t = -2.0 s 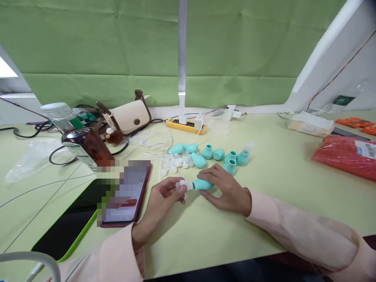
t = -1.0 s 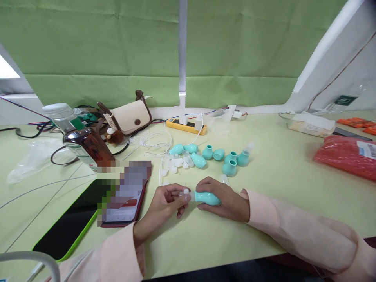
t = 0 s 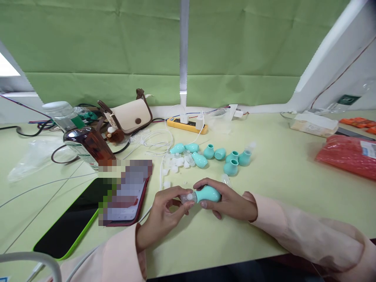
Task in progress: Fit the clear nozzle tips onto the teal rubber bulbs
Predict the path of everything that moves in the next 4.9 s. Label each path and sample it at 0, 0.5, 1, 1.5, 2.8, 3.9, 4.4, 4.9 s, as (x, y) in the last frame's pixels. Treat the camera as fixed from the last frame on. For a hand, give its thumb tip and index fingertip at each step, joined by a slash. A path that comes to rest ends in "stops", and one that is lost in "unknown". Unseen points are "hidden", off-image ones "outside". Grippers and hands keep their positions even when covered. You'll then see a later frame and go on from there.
teal rubber bulb: (209, 194) (210, 197) (210, 198) (213, 186) (216, 192) (217, 197) (218, 197) (218, 193)
clear plastic connector: (189, 198) (191, 203) (191, 205) (197, 185) (198, 191) (198, 192) (198, 195) (198, 197)
translucent white nozzle tip: (167, 185) (167, 185) (167, 185) hidden (187, 187) (188, 189) (187, 193) (188, 197)
left hand: (194, 204)/(194, 195) (195, 209)/(202, 200) (196, 211)/(200, 205) (186, 204)/(190, 185) (186, 190)/(186, 182) (186, 189)/(187, 185) (190, 197)/(192, 189) (192, 203)/(198, 198)
right hand: (201, 205)/(196, 191) (204, 209)/(194, 198) (204, 210)/(198, 201) (205, 193)/(204, 184) (207, 199)/(206, 189) (208, 199)/(203, 191) (208, 202)/(204, 189) (207, 203)/(205, 195)

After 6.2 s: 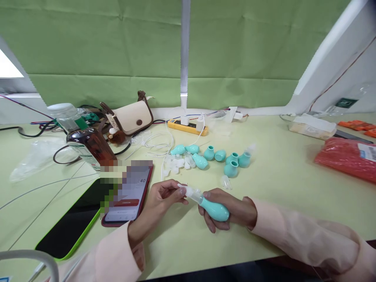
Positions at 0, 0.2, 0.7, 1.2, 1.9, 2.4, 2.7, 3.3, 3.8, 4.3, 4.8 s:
teal rubber bulb: (215, 210) (215, 212) (212, 214) (193, 212) (208, 194) (247, 163) (245, 167) (245, 168) stops
clear plastic connector: (197, 196) (197, 197) (196, 197) (191, 198) (219, 185) (253, 153) (249, 156) hidden hidden (249, 161) (249, 161)
translucent white nozzle tip: (187, 190) (187, 191) (188, 189) (191, 190) (226, 178) (258, 146) (253, 151) (253, 153) stops
clear plastic connector: (227, 183) (227, 183) (227, 183) (227, 183) (227, 183) (227, 183) (227, 183) (227, 183) (216, 195) (205, 208) (201, 204)
left hand: (187, 190)/(187, 193) (188, 191)/(186, 195) (188, 191)/(191, 192) (194, 199)/(196, 190) (194, 200)/(200, 194) (190, 201)/(198, 198) (190, 201)/(198, 197) (189, 200)/(197, 199) (190, 208)/(198, 209) (185, 199)/(195, 188) (178, 193)/(187, 193)
right hand: (202, 191)/(202, 215) (201, 191)/(202, 215) (201, 190)/(197, 211) (203, 209)/(201, 181) (224, 184)/(226, 177) (255, 149)/(262, 150) (249, 156)/(256, 157) (232, 173)/(224, 167) (234, 187)/(218, 188) (207, 212)/(197, 208) (200, 210)/(193, 203)

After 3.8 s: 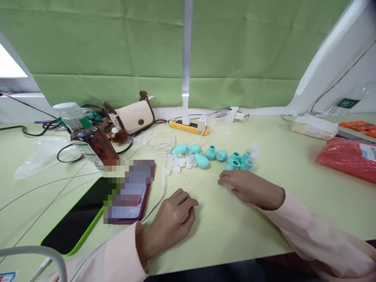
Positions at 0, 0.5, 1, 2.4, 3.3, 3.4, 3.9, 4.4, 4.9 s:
teal rubber bulb: (202, 161) (202, 161) (202, 161) (202, 161) (202, 161) (201, 161) (200, 169) (192, 194) (191, 198)
clear plastic connector: (218, 193) (207, 205) (203, 202) (199, 205) (184, 186) (183, 186) (181, 182) stops
left hand: (192, 206)/(200, 207) (187, 198)/(196, 187) (180, 191)/(189, 191) (200, 218)/(202, 208) (186, 189)/(187, 178) (185, 188)/(187, 177) (182, 182)/(179, 180) (179, 179)/(177, 171) (179, 181)/(176, 171)
right hand: (235, 186)/(219, 187) (209, 210)/(199, 207) (202, 208)/(195, 201) (199, 209)/(196, 195) (201, 178)/(196, 171) (202, 175)/(199, 172) (204, 181)/(204, 177) (200, 208)/(193, 188) (197, 215)/(191, 190)

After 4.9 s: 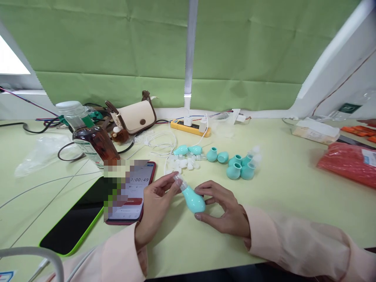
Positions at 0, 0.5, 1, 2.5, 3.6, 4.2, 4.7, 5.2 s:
teal rubber bulb: (194, 201) (194, 199) (193, 204) (202, 233) (187, 202) (174, 200) (176, 205) (178, 206)
clear plastic connector: (181, 183) (179, 183) (179, 186) (195, 206) (182, 180) (174, 177) (182, 188) (185, 190)
left hand: (181, 182)/(178, 172) (181, 181)/(178, 172) (181, 184)/(178, 174) (198, 200)/(203, 200) (188, 190)/(182, 170) (182, 187)/(177, 170) (188, 197)/(184, 183) (190, 201)/(187, 186)
right hand: (198, 217)/(193, 192) (197, 216)/(193, 192) (196, 217)/(192, 195) (200, 256)/(189, 194) (198, 225)/(196, 170) (189, 179)/(186, 162) (192, 174)/(190, 175) (191, 174)/(188, 173)

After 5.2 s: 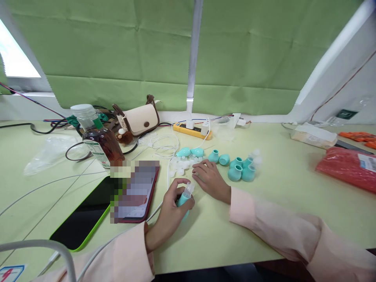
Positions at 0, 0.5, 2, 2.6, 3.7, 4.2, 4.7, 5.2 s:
teal rubber bulb: (184, 204) (183, 204) (184, 206) (183, 207) (206, 196) (220, 171) (221, 166) (221, 166)
clear plastic connector: (189, 190) (189, 189) (193, 198) (191, 200) (209, 183) (221, 160) (223, 159) (225, 157)
translucent white nozzle tip: hidden (197, 171) (195, 192) (195, 193) (211, 175) (222, 155) (227, 152) (227, 152)
left hand: (193, 200)/(191, 186) (194, 190)/(195, 192) (198, 198)/(197, 212) (197, 202)/(201, 200) (190, 195)/(192, 182) (183, 188)/(187, 173) (196, 206)/(197, 187) (203, 227)/(208, 224)
right hand: (194, 175)/(191, 174) (199, 170)/(198, 170) (195, 192)/(198, 189) (194, 195)/(196, 193) (207, 172)/(208, 172) (219, 152)/(221, 155) (223, 147)/(223, 145) (174, 195)/(174, 185)

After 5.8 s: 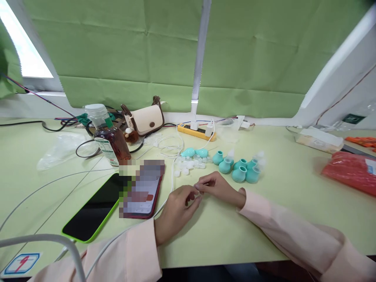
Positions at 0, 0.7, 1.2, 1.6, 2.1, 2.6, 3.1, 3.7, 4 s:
clear plastic connector: hidden (187, 164) (189, 165) (202, 184) (204, 188) (203, 192) stops
left hand: (199, 197)/(198, 200) (197, 192)/(198, 192) (195, 192)/(198, 188) (197, 192)/(198, 188) (198, 197)/(201, 193) (200, 199)/(205, 195) stops
right hand: (193, 188)/(195, 196) (192, 174)/(189, 169) (189, 169)/(189, 166) (204, 185)/(203, 180) (205, 190)/(201, 189) (204, 193)/(198, 194) (204, 193)/(198, 193) (207, 205)/(200, 189) (206, 201)/(200, 189)

